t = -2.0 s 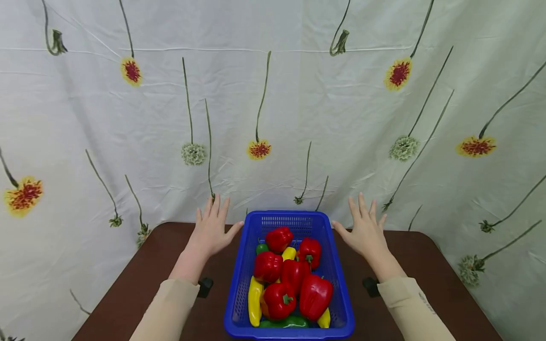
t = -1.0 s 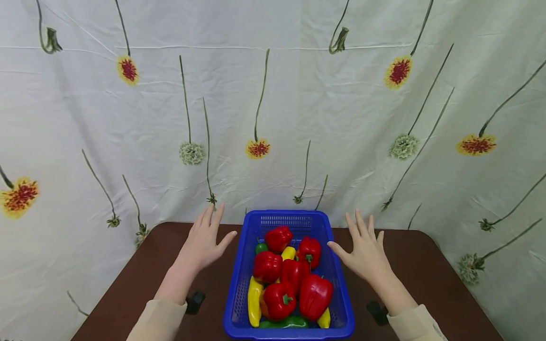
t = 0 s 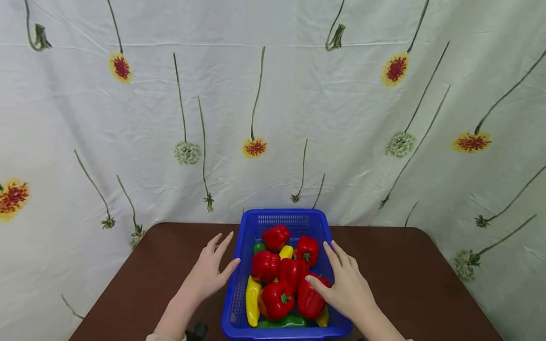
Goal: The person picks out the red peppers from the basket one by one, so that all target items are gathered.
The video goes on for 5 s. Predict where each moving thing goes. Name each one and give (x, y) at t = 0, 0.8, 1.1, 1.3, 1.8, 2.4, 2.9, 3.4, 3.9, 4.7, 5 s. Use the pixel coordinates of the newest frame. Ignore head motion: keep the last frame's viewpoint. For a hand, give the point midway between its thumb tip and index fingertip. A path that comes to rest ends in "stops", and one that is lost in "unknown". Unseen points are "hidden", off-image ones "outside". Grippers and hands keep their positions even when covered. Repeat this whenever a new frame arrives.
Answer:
red bell pepper: (312, 296) (312, 296) (309, 291) (309, 290) (310, 288) (328, 261) (361, 250) (364, 261) (364, 267) stops
left hand: (226, 245) (229, 260) stops
right hand: (303, 259) (296, 278) (295, 281) (294, 284) (295, 284) (317, 254) (356, 244) (359, 255) stops

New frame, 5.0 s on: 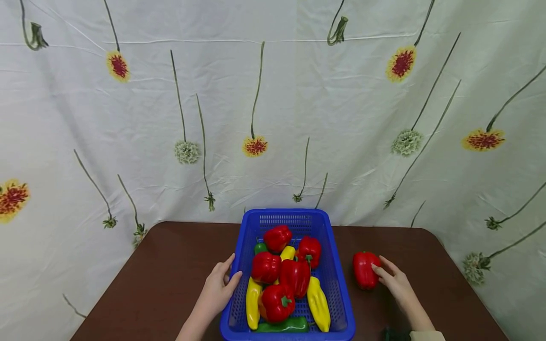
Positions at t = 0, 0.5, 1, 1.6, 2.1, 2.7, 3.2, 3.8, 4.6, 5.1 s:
red bell pepper: (295, 278) (295, 278) (295, 278) (295, 278) (295, 278) (294, 279) (296, 271) (315, 249) (395, 252) (394, 260)
right hand: (364, 259) (363, 239) (327, 222) (289, 239) (288, 256) (288, 263) (290, 257) (311, 233) (392, 237) unknown

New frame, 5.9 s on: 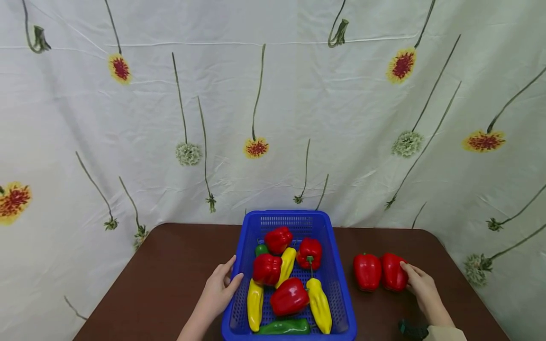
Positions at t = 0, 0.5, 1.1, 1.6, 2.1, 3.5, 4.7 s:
red bell pepper: (289, 297) (289, 297) (289, 297) (289, 297) (289, 297) (286, 297) (329, 255)
right hand: (393, 262) (396, 244) (342, 222) (301, 242) (283, 262) (276, 294) (325, 242)

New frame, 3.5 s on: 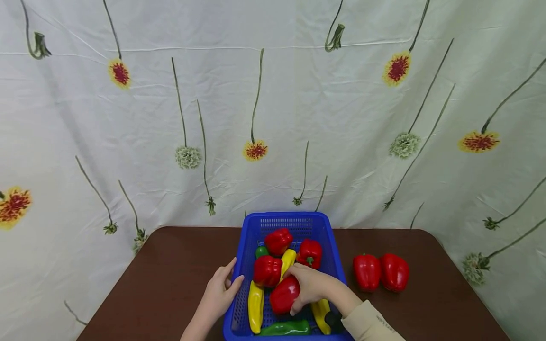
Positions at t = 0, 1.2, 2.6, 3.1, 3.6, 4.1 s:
red bell pepper: (288, 296) (330, 250) (377, 300) (378, 305) stops
right hand: (277, 296) (325, 242) (374, 294) (376, 303) (380, 303) (380, 295)

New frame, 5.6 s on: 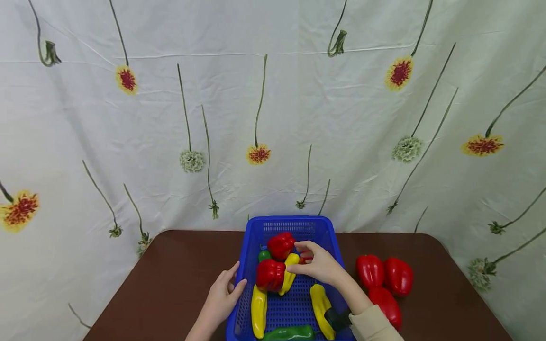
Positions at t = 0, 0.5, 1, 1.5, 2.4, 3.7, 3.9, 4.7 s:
red bell pepper: (270, 276) (270, 276) (271, 274) (273, 268) (323, 240) (417, 287) (418, 300) (415, 312)
right hand: (280, 255) (268, 271) (265, 275) (266, 267) (320, 233) (415, 281) (416, 292) (414, 307)

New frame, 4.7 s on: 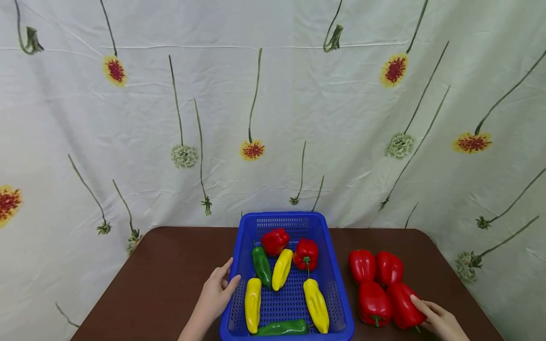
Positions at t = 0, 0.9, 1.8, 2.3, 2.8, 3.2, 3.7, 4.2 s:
right hand: (404, 300) (408, 273) (338, 216) (303, 221) (287, 231) (290, 239) stops

